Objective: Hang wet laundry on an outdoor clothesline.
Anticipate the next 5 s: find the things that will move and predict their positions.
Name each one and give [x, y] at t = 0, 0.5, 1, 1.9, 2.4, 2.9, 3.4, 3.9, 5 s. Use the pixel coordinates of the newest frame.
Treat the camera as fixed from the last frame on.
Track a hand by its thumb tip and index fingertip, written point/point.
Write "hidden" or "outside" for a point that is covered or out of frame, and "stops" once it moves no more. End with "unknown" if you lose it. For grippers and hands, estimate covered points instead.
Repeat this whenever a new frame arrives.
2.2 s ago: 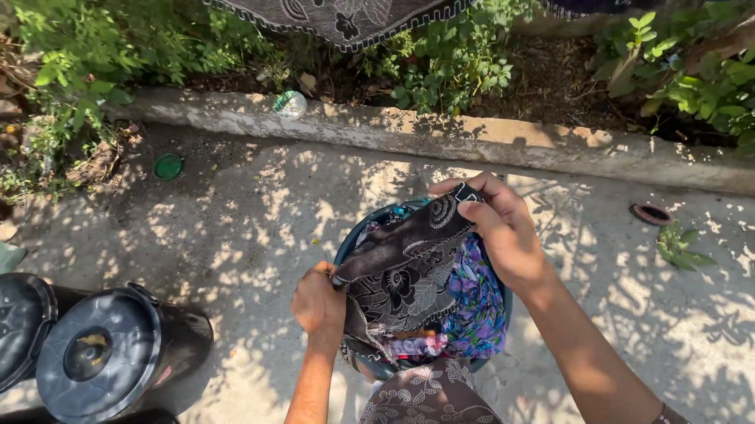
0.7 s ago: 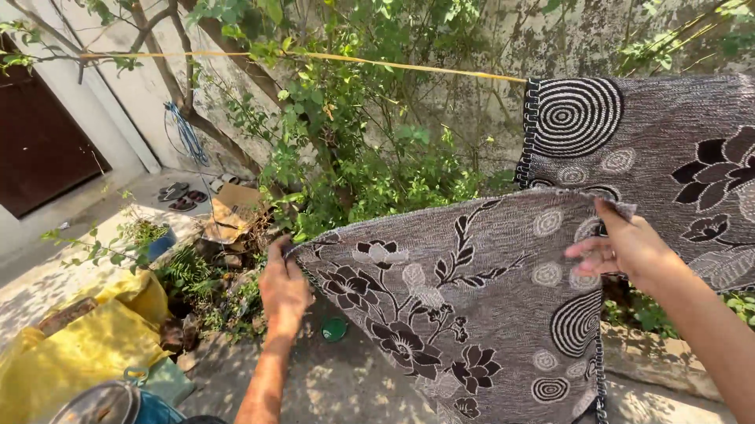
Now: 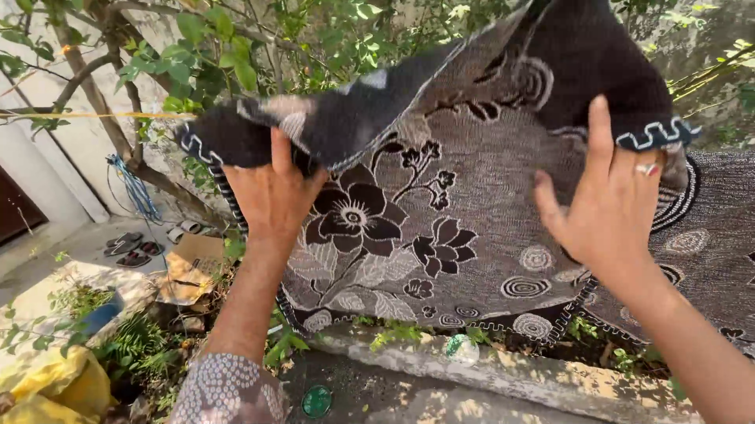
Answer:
grey-brown floral cloth with black trim: [436, 206] [455, 248] [467, 261] [451, 297] [457, 282] [396, 253] [402, 249] [412, 259] [424, 267]
left hand: [328, 166]/[274, 117] [369, 110]/[402, 69] [379, 160]/[369, 147] [306, 159]/[279, 161] [350, 158]/[328, 151] [550, 208]/[518, 202] [543, 206]/[512, 210] [539, 195]/[513, 197] [362, 175]/[339, 176]
right hand: [540, 182]/[599, 111] [518, 153]/[540, 130] [516, 180]/[552, 188] [537, 199]/[590, 240] [539, 195]/[588, 236] [595, 194]/[621, 187] [666, 204]/[695, 207] [592, 180]/[615, 180] [566, 197]/[579, 220]

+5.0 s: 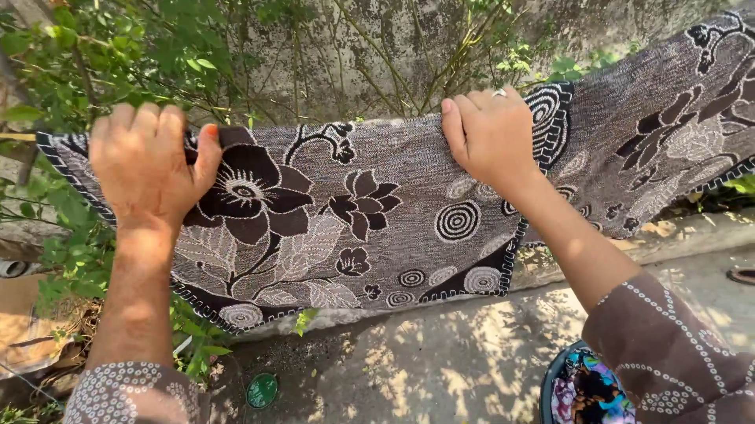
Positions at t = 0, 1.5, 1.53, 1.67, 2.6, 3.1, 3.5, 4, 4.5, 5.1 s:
grey-brown floral cloth with black trim: [324, 218] [468, 281] [468, 281] [468, 281] hidden hidden hidden hidden hidden hidden
purple and blue floral scarf: [586, 365] [586, 365] [586, 365] [586, 365] [745, 378] [712, 418] outside outside [693, 411] outside
left hand: [210, 131]/[178, 139] outside outside outside [641, 412]/[642, 388] [636, 416]/[642, 409] outside outside [717, 379]/[727, 411] outside
right hand: [449, 103]/[464, 124] outside outside outside [693, 422]/[699, 422] outside outside outside outside outside

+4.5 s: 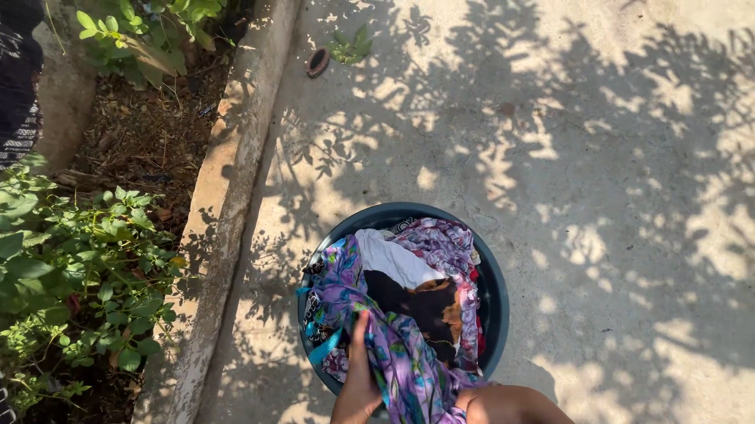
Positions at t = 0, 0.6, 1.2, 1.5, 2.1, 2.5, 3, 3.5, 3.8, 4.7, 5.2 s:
purple and blue floral scarf: [383, 342] [428, 294] [442, 313] [436, 309] [125, 381] hidden outside outside outside outside outside
left hand: [360, 313]/[392, 316] [395, 323]/[404, 294] [371, 354]/[376, 350] [431, 372]/[394, 326] unknown
right hand: [475, 411]/[453, 403] [522, 316]/[523, 314] [494, 321]/[461, 312] [522, 389]/[468, 351] unknown

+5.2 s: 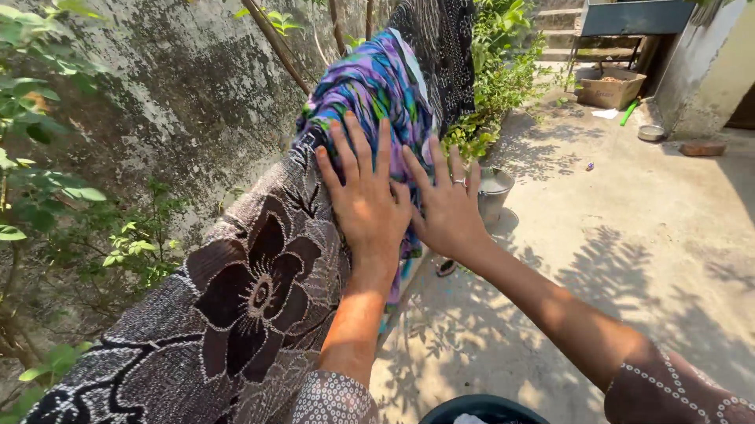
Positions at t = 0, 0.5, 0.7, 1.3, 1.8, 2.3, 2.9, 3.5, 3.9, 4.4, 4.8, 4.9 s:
black scarf with orange flowers: outside outside outside outside outside [678, 423] outside outside outside outside outside outside
left hand: [389, 186]/[367, 136] outside/[505, 423] outside outside outside outside [508, 419]/[508, 420] [502, 417]/[510, 385] outside outside outside outside
right hand: [407, 201]/[409, 148] outside outside outside outside outside outside outside/[638, 423] outside outside outside outside

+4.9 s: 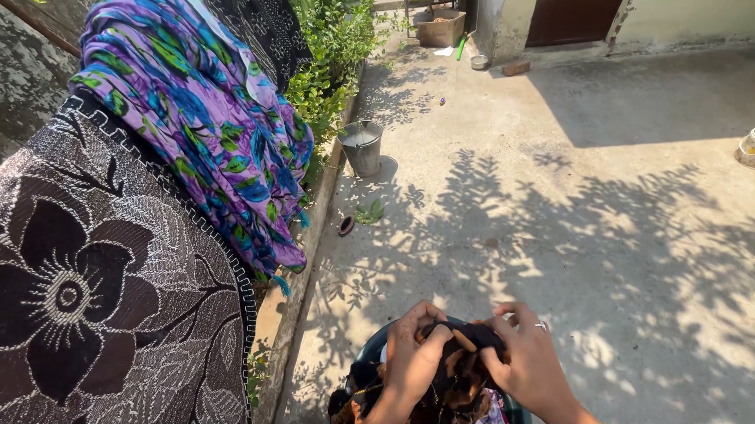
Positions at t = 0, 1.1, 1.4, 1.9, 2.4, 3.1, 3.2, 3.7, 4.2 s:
black scarf with orange flowers: [454, 375] [475, 338] [508, 341] [455, 392] [453, 389] [443, 398] [447, 412] [466, 404] [435, 400]
left hand: [447, 333]/[447, 329] [391, 374]/[389, 357] [312, 400]/[316, 395] [407, 363]/[402, 344] [394, 376]/[379, 361] [425, 379]/[437, 372] [433, 382]/[444, 375] [443, 399]/[441, 389] [347, 349]/[342, 352]
right hand: [486, 357]/[483, 327] [552, 243]/[529, 247] [677, 205]/[652, 204] [481, 348]/[470, 322] [489, 356]/[482, 359] [461, 399]/[446, 358] [444, 399]/[451, 379] [463, 387]/[466, 389] [512, 374]/[504, 353]

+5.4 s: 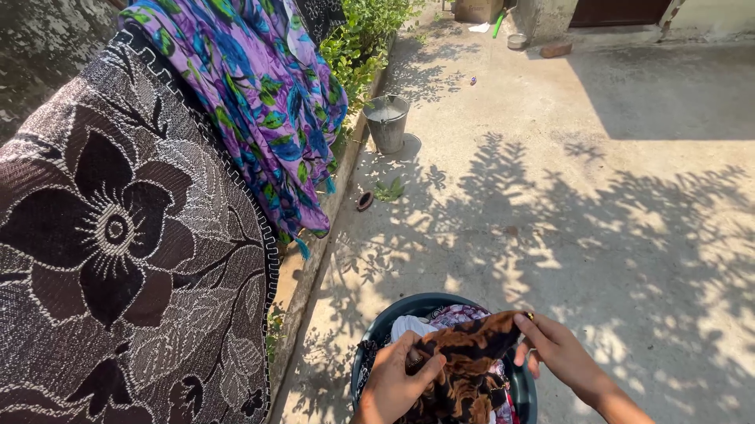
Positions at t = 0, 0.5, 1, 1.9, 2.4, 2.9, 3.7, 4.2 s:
black scarf with orange flowers: [460, 367] [437, 386] [447, 394] outside outside outside outside outside
left hand: [436, 355]/[429, 350] [363, 356]/[355, 337] [366, 388]/[350, 365] outside outside unknown
right hand: [516, 320]/[508, 335] [530, 344]/[522, 324] [497, 341]/[509, 342] outside [233, 278]/[225, 267] [71, 71]/[98, 60] [70, 124]/[70, 103] outside

